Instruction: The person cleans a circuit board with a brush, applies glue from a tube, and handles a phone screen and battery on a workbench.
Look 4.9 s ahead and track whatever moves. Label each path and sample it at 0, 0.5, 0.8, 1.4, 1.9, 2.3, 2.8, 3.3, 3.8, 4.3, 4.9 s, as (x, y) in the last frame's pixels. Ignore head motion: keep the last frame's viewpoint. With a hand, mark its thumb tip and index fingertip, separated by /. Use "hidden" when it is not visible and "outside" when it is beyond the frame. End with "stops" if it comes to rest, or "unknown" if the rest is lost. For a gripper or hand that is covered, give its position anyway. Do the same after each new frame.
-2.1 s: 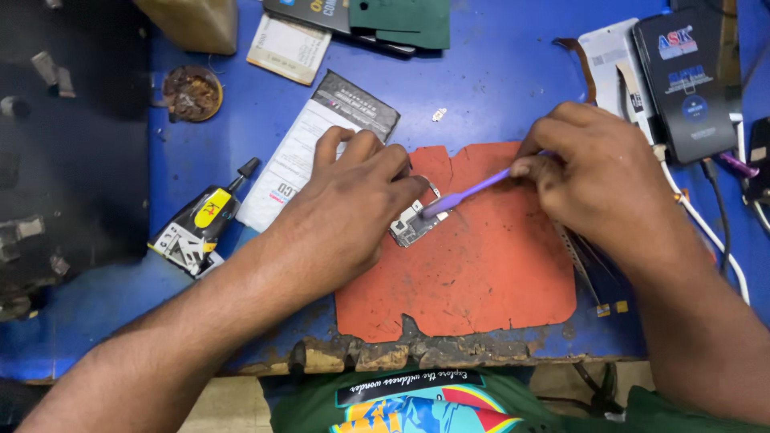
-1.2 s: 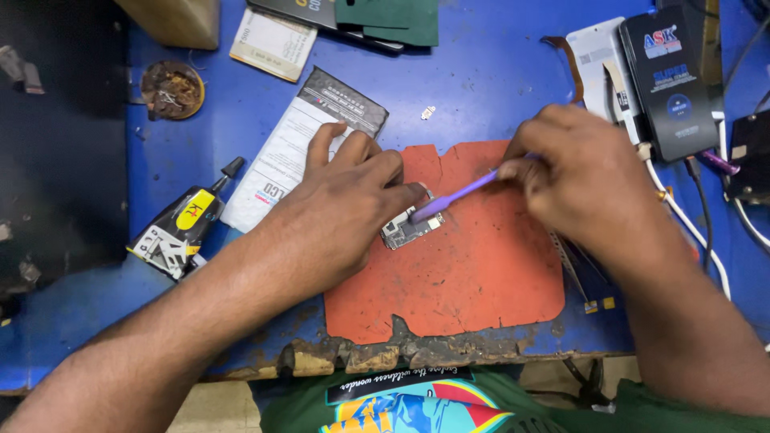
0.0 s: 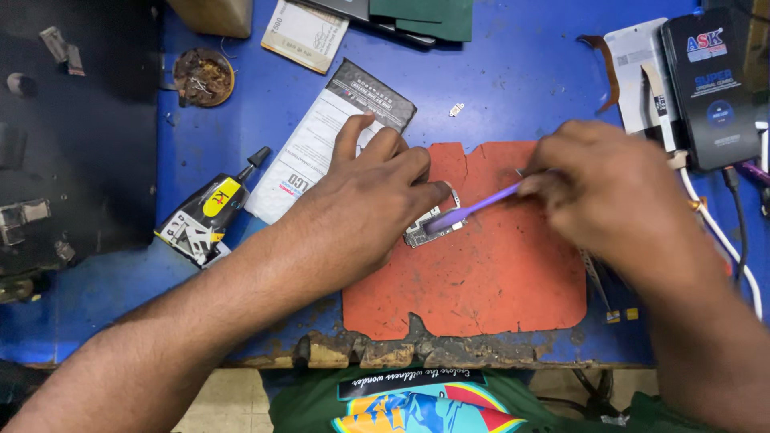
purple toothbrush: (490, 200) (496, 201) (498, 199) (502, 200) (480, 208) (491, 195) (482, 203) (464, 217) (479, 208) (497, 196) (490, 194)

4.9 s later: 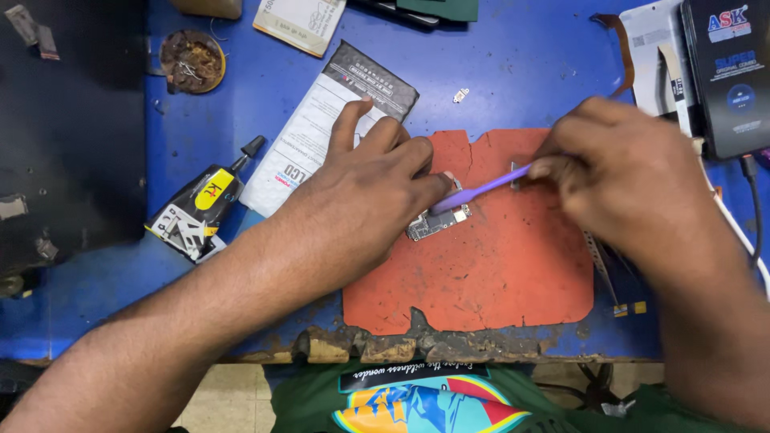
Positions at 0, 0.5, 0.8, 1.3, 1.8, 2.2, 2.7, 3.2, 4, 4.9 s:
purple toothbrush: (497, 183) (491, 188) (496, 187) (554, 134) (492, 226) (505, 208) (488, 229) (523, 163) (522, 192) (514, 199)
small phone circuit board: (436, 212) (436, 212) (436, 213) (440, 212) (444, 239) stops
left hand: (403, 202)/(442, 186) (403, 203)/(442, 186) (402, 205)/(444, 185) (426, 232)/(419, 184) (406, 249)/(430, 216) (407, 246)/(432, 219) (408, 248)/(433, 217) (407, 246)/(434, 215) (409, 246)/(427, 213) (412, 251)/(431, 209)
right hand: (529, 169)/(543, 163) (536, 167)/(547, 160) (535, 169)/(548, 163) (583, 121)/(607, 110) (527, 194)/(548, 171) (527, 188)/(554, 169) (525, 193)/(548, 177) (552, 148)/(575, 134) (544, 173)/(575, 141) (539, 176)/(568, 149)

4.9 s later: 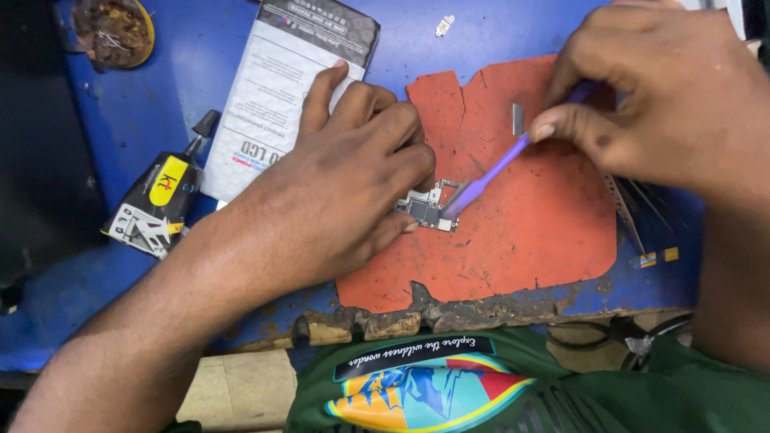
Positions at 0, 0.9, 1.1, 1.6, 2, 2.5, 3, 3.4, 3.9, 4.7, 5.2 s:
purple toothbrush: (508, 158) (497, 178) (515, 155) (507, 165) (466, 177) (476, 168) (464, 182) (439, 187) (469, 164) (465, 176) (452, 202)
left hand: (395, 225)/(412, 179) (395, 218)/(412, 177) (395, 219)/(414, 179) (400, 234)/(410, 184) (385, 224)/(409, 187) (377, 207)/(412, 180) (375, 175)/(392, 164) (378, 170)/(389, 159) (377, 167)/(397, 146) (379, 189)/(398, 186) (386, 190)/(399, 181)
right hand: (536, 128)/(568, 93) (537, 142)/(560, 113) (540, 135)/(572, 103) (533, 145)/(561, 120) (495, 154)/(527, 134) (499, 152)/(528, 138) (498, 151)/(525, 139) (476, 165)/(512, 146) (497, 158)/(523, 143) (498, 148)/(530, 132) (492, 166)/(527, 143)

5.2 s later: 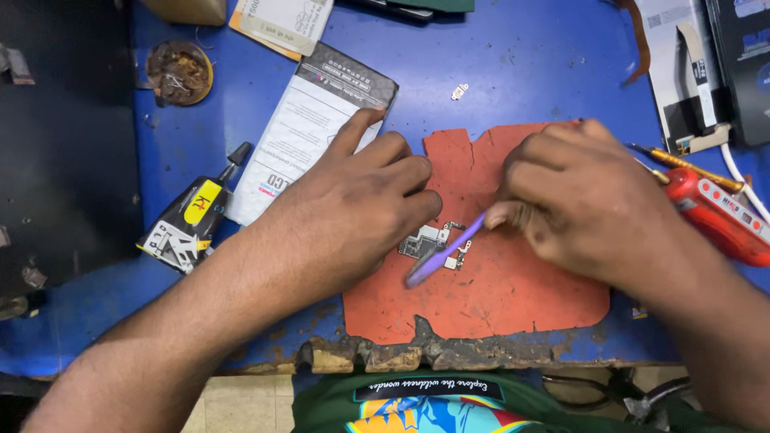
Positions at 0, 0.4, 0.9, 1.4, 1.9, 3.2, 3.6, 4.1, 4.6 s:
purple toothbrush: (463, 237) (483, 217) (469, 233) (456, 231) (469, 210) (476, 216) (479, 207) (497, 206) (485, 223)
left hand: (404, 222)/(416, 216) (403, 221)/(417, 215) (406, 223)/(416, 217) (401, 221)/(411, 211) (408, 210)/(411, 203) (400, 212)/(406, 206) stops
right hand: (502, 207)/(535, 188) (512, 198)/(537, 179) (506, 203)/(537, 182) (502, 204)/(527, 198) (502, 203)/(528, 193) (513, 193)/(534, 185) (520, 194)/(533, 185) (528, 197)/(539, 183) (521, 199)/(546, 186)

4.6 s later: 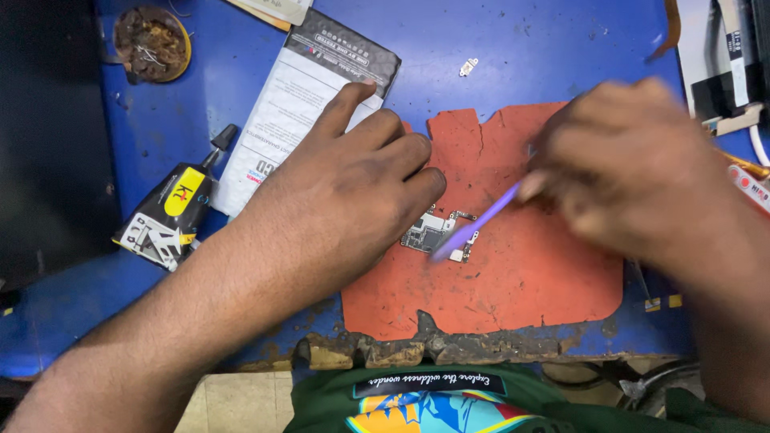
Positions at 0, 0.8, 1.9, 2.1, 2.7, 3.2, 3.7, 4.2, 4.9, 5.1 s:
purple toothbrush: (491, 212) (475, 227) (472, 230) (494, 193) (489, 198) (534, 173) (472, 220) (501, 205) (469, 234) (482, 214)
small phone circuit board: (439, 235) (440, 234) (440, 234) (439, 231) (442, 235) (439, 212) (433, 224) stops
left hand: (400, 204)/(403, 197) (400, 204)/(407, 194) (404, 201)/(408, 192) (402, 202)/(407, 193) (402, 204)/(411, 198) (407, 236)/(425, 197) (399, 204)/(444, 187) (400, 200)/(453, 206) (384, 206)/(452, 205) (384, 215)/(450, 205)
right hand: (529, 186)/(556, 172) (530, 189)/(541, 177) (520, 194)/(548, 180) (524, 181)/(553, 167) (524, 183)/(551, 174) (571, 148)/(599, 132) (525, 191)/(549, 177) (533, 208)/(564, 177) (521, 225)/(543, 192) (525, 220)/(548, 191)

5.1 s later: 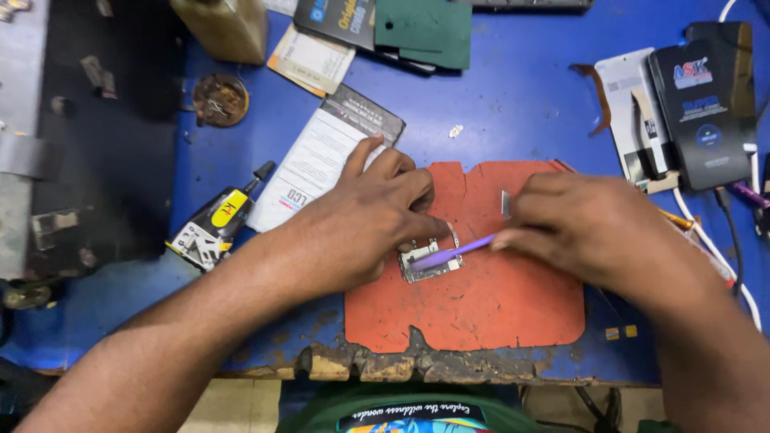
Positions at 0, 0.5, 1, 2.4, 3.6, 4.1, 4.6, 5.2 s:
purple toothbrush: (469, 247) (480, 245) (452, 262) (454, 257) (453, 269) (477, 254) (480, 244) (481, 248)
right hand: (505, 251)/(522, 228) (509, 252)/(522, 228) (502, 260)/(523, 235) (495, 257)/(523, 231) (500, 269)/(525, 241) (504, 263)/(529, 235) (504, 252)/(526, 225) (502, 259)/(526, 233)

